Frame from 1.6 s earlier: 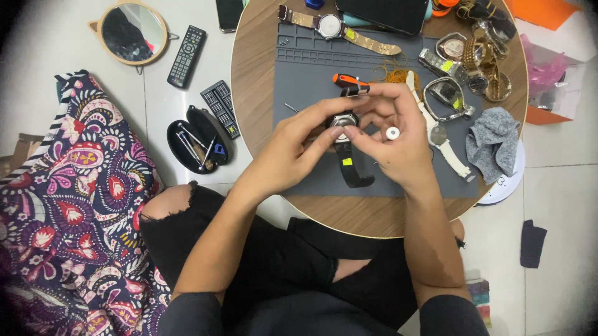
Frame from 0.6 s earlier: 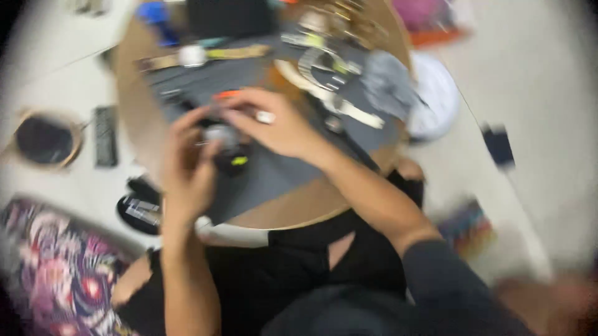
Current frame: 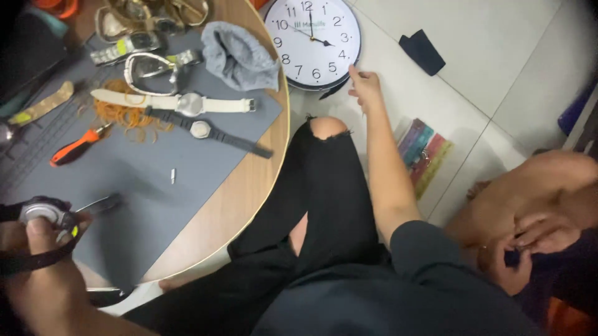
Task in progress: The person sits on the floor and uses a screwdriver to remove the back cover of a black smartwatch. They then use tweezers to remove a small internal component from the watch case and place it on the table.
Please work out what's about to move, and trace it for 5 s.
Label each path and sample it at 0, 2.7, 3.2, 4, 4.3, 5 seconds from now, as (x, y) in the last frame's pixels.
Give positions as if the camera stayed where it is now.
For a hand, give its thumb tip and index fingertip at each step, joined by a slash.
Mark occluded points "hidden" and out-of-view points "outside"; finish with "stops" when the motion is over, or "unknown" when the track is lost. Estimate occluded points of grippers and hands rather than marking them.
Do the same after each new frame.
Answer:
black wristwatch with yellow sticker: (45, 219) hidden (11, 227) (6, 225) outside outside
round wall clock with white face and black back: (311, 39) (357, 59) (349, 63) stops
right hand: (351, 62)/(351, 78) (350, 95)/(356, 85) (365, 84)/(367, 70) (348, 125)/(352, 128) (327, 134)/(337, 136) (93, 90)/(101, 103)

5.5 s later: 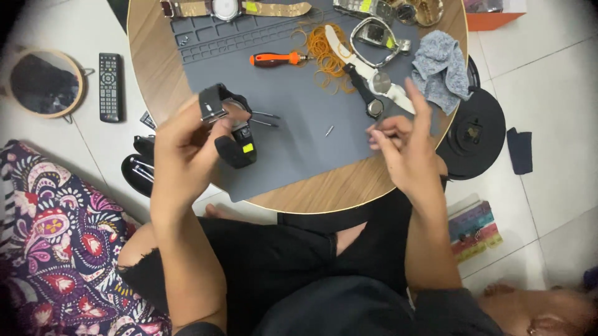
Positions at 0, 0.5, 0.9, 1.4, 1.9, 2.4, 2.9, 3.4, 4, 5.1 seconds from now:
black wristwatch with yellow sticker: (232, 121) (272, 118) (273, 127) (281, 124) (246, 111) (272, 117) (274, 119) (275, 121) (271, 118) (276, 113)
silver precision screwdriver with white cap: (391, 133) (381, 106) (370, 103) (378, 95) (316, 58) (321, 70) (325, 73) (332, 82) (334, 81) (364, 73)
left hand: (226, 118)/(243, 117) (275, 134)/(277, 121) (290, 133)/(294, 133) (293, 134)/(297, 130) (267, 116)/(260, 96) (296, 118)/(286, 98) (297, 118)/(287, 98) (294, 118)/(285, 102) (295, 117)/(286, 103) (280, 124)/(275, 88)
right hand: (375, 133)/(404, 86) (362, 127)/(398, 75) (356, 117)/(390, 77) (355, 109)/(399, 65) (304, 77)/(333, 12) (310, 88)/(341, 29) (309, 89)/(354, 32) (310, 98)/(368, 50) (312, 96)/(372, 47) (337, 82)/(414, 36)

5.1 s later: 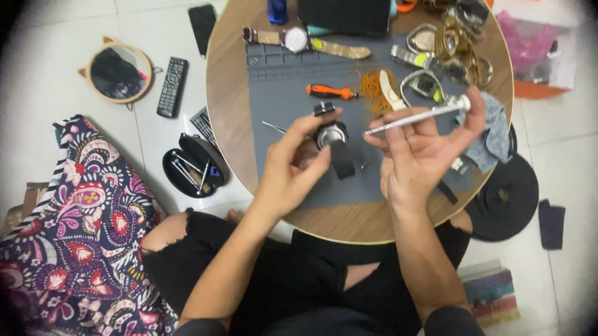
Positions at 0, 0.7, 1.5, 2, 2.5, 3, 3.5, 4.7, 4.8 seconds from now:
black wristwatch with yellow sticker: (331, 138) (333, 147) (342, 146) (344, 149) (340, 148) (334, 145) (339, 144) (338, 149) (334, 146)
silver precision screwdriver with white cap: (418, 118) (408, 149) (425, 157) (424, 158) (417, 160) (408, 156) stops
left hand: (331, 148)/(336, 116) (336, 154)/(344, 126) (345, 155)/(348, 126) (343, 153)/(351, 131) (341, 150)/(347, 127) (337, 148)/(342, 123) (338, 146)/(347, 124) (340, 150)/(347, 127) (338, 149)/(342, 124)
right hand: (391, 121)/(471, 94) (387, 145)/(464, 151) (400, 147)/(488, 170) (400, 149)/(487, 170) (396, 150)/(478, 169) (388, 148)/(466, 160) (388, 147)/(467, 157) (389, 147)/(465, 164) (387, 148)/(464, 164)

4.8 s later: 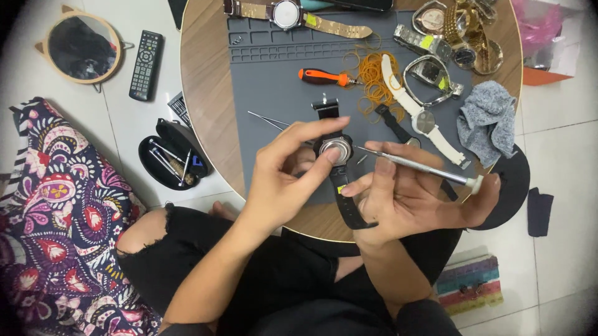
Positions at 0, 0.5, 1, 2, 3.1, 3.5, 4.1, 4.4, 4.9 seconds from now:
black wristwatch with yellow sticker: (334, 149) (330, 153) (325, 152) (321, 152) (316, 145) (313, 147) stops
silver precision screwdriver with white cap: (417, 166) (400, 166) (387, 161) (378, 159) (359, 144) (351, 140) (376, 127) (378, 135) (384, 134)
left hand: (337, 153)/(344, 124) (335, 155)/(337, 117) (329, 154)/(334, 117) (325, 153)/(331, 115) (319, 145)/(327, 111) (317, 147)/(322, 115) (320, 146)/(317, 111) (317, 147)/(315, 113) (317, 153)/(314, 117)
right hand: (393, 151)/(491, 181) (376, 153)/(460, 179) (360, 151)/(439, 174) (352, 149)/(427, 171) (339, 139)/(394, 147) (335, 138)/(387, 136) (351, 124)/(430, 110) (356, 132)/(440, 122) (356, 130)/(442, 119)

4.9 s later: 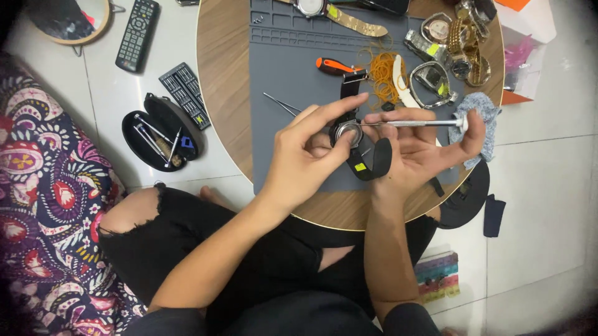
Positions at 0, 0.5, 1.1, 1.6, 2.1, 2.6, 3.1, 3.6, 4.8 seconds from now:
black wristwatch with yellow sticker: (348, 133) (346, 136) (348, 138) (347, 137) (347, 137) (346, 137) (348, 138) (359, 142) (354, 146)
silver precision screwdriver with white cap: (415, 123) (414, 122) (416, 124) (415, 123) (413, 129) (410, 133) (414, 140) (434, 164) (427, 153)
left hand: (349, 136)/(354, 100) (350, 138)/(360, 102) (352, 140)/(361, 101) (352, 141)/(361, 102) (351, 139)/(360, 101) (351, 140)/(363, 101) (353, 142)/(365, 105) (362, 146)/(373, 114) (356, 145)/(372, 121)
right hand: (387, 118)/(473, 112) (390, 117)/(468, 110) (390, 120)/(471, 112) (390, 118)/(470, 110) (371, 125)/(467, 129) (378, 124)/(460, 136) (382, 129)/(466, 148) (399, 143)/(498, 187) (401, 141)/(492, 173)

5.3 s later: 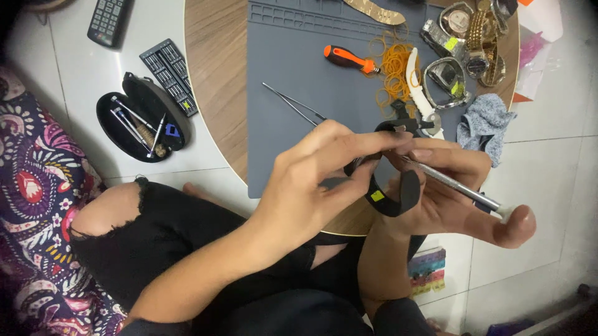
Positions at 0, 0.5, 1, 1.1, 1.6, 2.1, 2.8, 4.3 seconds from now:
black wristwatch with yellow sticker: (374, 168) (370, 171) (371, 171) (372, 171) (375, 173) (373, 175) (374, 177) (383, 180)
silver precision screwdriver with white cap: (451, 183) (447, 190) (453, 188) (455, 189) (454, 190) (458, 190) (453, 202) (460, 206)
left hand: (370, 163)/(396, 140) (368, 167)/(396, 141) (371, 170)/(400, 148) (372, 170)/(401, 148) (369, 171)/(401, 150) (368, 173)/(400, 147) (372, 173)/(401, 152) (373, 176)/(405, 157)
right hand: (403, 156)/(478, 173) (414, 161)/(509, 211) (427, 175)/(526, 221) (419, 167)/(518, 208) (424, 160)/(521, 227) (426, 168)/(530, 229) (425, 174)/(491, 214) (444, 195)/(500, 221)

